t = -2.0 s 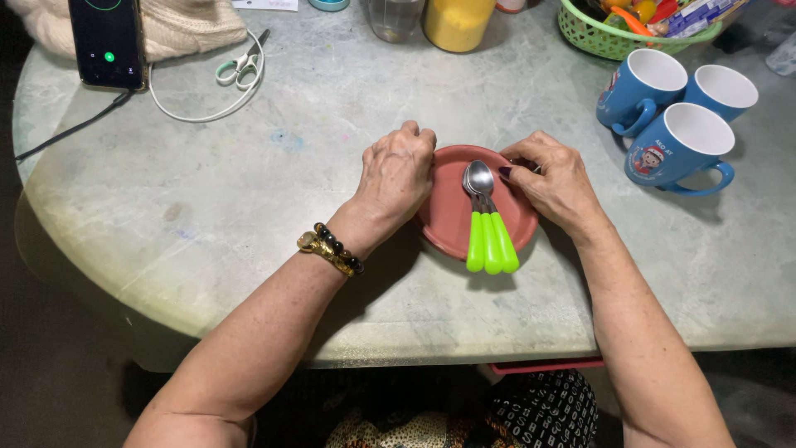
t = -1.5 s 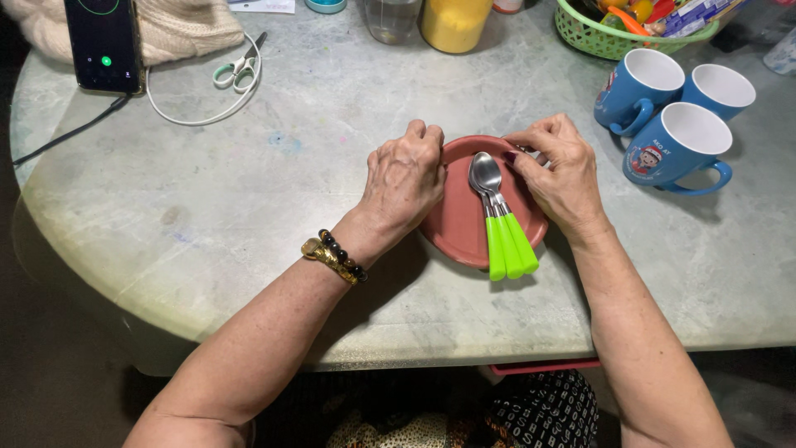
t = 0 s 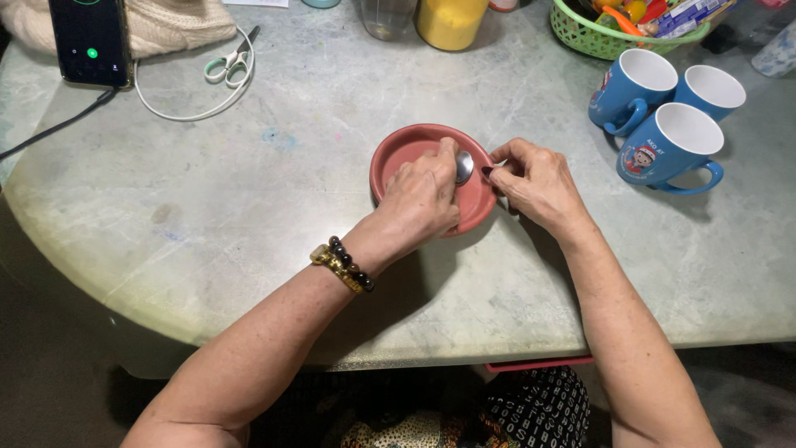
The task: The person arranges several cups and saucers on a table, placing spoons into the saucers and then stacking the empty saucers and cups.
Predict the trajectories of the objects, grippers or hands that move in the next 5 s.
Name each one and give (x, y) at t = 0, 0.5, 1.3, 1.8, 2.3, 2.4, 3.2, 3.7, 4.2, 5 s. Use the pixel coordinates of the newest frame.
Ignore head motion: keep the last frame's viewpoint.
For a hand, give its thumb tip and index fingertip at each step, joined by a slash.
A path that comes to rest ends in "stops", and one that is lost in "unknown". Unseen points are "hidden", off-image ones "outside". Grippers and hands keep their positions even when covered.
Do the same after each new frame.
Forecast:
terracotta saucer: (429, 177) (439, 172) (439, 172) (439, 172) (439, 172) (439, 172) (471, 197) (485, 205) (434, 90) (379, 80)
terracotta saucer: hidden hidden hidden hidden hidden hidden hidden hidden (474, 220) (468, 236)
bunch of green-handled spoons: (453, 178) (445, 153) (500, 182) (501, 198) (481, 181) (452, 135) (410, 143) (421, 149) (347, 90) (322, 104)
left hand: (445, 191)/(448, 163) (447, 155)/(443, 113) (497, 213)/(499, 205) (522, 220)/(504, 231) (507, 203)/(501, 215) (461, 157)/(461, 151) (418, 156)/(401, 151) (438, 166)/(436, 164) (371, 91)/(367, 94) (336, 96)/(335, 97)
right hand: (497, 172)/(495, 162) (513, 134)/(508, 136) (536, 128)/(531, 131) (547, 140)/(527, 146) (583, 129)/(520, 135) (541, 123)/(516, 126) (512, 175)/(518, 158) (520, 162)/(525, 161) (496, 188)/(493, 169) (526, 163)/(522, 157)

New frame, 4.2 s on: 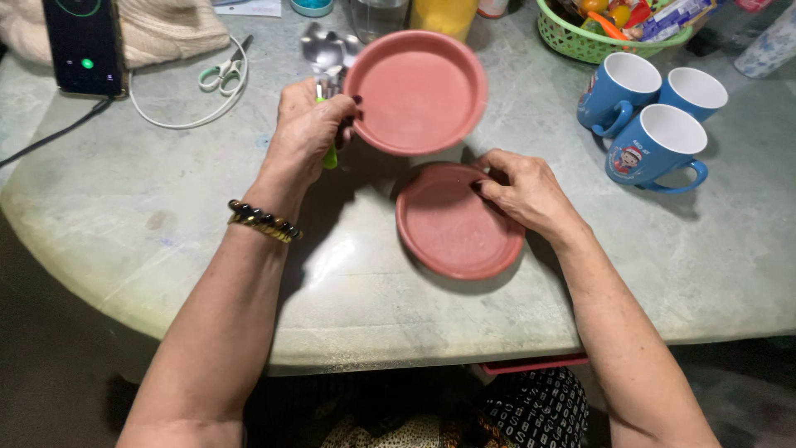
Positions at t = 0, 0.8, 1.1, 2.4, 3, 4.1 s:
terracotta saucer: (415, 93) (368, 86) stops
terracotta saucer: (460, 220) (453, 236) stops
blue printed mug: (657, 147) (657, 147) (657, 147) (529, 102) (377, 61) (386, 63)
bunch of green-handled spoons: (327, 95) (308, 109) (315, 97) (332, 90) (330, 99) (420, 114)
left hand: (357, 96)/(354, 99) (327, 102)/(326, 103) (332, 98)/(326, 97) (353, 94)/(355, 94) (344, 93)/(346, 98) (435, 125)/(440, 141)
right hand: (483, 188)/(480, 170) (511, 164)/(507, 158) (728, 138)/(739, 127) (578, 105)/(570, 110) (409, 72)/(403, 89) (554, 101)/(519, 109)

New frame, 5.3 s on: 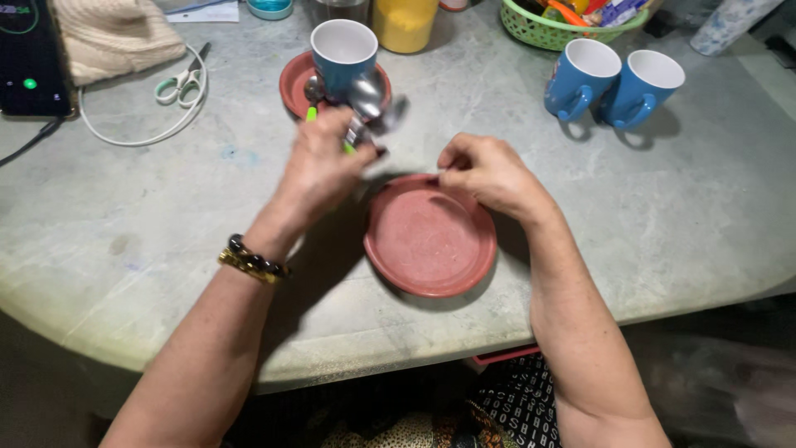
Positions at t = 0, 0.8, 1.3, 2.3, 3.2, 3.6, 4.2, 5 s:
terracotta saucer: (432, 234) (434, 235) (433, 239) (434, 235) (441, 229) (493, 93) stops
blue printed mug: (581, 78) (581, 78) (581, 78) (581, 78) (581, 78) (581, 78) (578, 76) (564, 45)
bunch of green-handled spoons: (354, 134) (388, 171) (384, 171) (381, 168) (361, 143) (380, 159) (384, 164) (396, 176)
left hand: (371, 147)/(365, 134) (391, 185)/(377, 175) (396, 187)/(376, 184) (388, 183)/(372, 182) (391, 134)/(381, 152) (404, 152)/(394, 171) (405, 164)/(390, 177) (411, 175)/(402, 188)
right hand: (447, 177)/(446, 166) (445, 184)/(448, 170) (447, 188)/(447, 175) (447, 184)/(451, 172) (481, 176)/(466, 167) (535, 109)/(537, 113) (600, 98)/(604, 106) (577, 67)/(563, 87)

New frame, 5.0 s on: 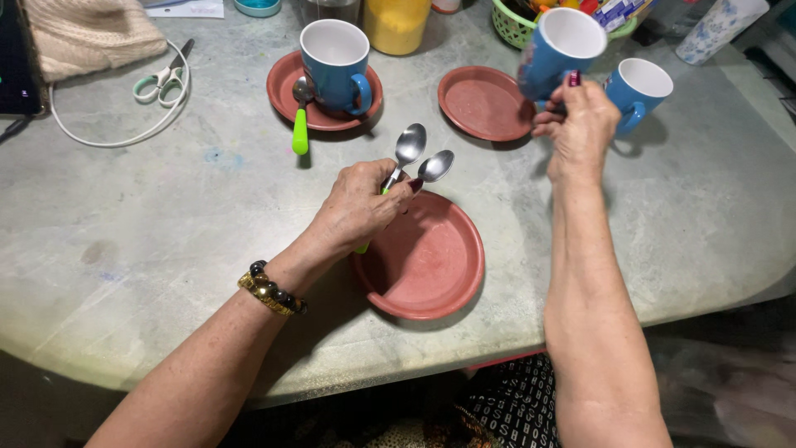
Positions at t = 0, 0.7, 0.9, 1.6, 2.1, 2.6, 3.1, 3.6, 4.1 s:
terracotta saucer: (486, 105) (486, 105) (484, 100) (468, 94) stops
terracotta saucer: (418, 255) (418, 255) (418, 255) (418, 255) (418, 255) (418, 255) (418, 255) (422, 258) (442, 245)
blue printed mug: (560, 55) (495, 79) (492, 76) (474, 69) stops
bunch of green-handled spoons: (394, 184) (393, 182) (394, 182) (344, 135) (349, 144) (364, 157) (368, 159) (364, 157) (386, 195)
green-handled spoon: hidden hidden hidden (368, 126) (533, 57) (495, 116) stops
left hand: (410, 183)/(401, 196) (411, 184)/(400, 194) (412, 185)/(405, 192) (365, 127)/(372, 116) (359, 124)/(384, 138) (372, 135)/(394, 158) (381, 139)/(402, 161) (382, 165)/(370, 167) (399, 205)/(384, 207)
right hand: (573, 77)/(558, 96) (542, 114)/(547, 112) (512, 125)/(512, 116) (373, 189)/(374, 182) (522, 98)/(513, 86) (506, 117)/(501, 114) (525, 107)/(528, 103) (443, 207)/(435, 198) (458, 171)/(456, 175)

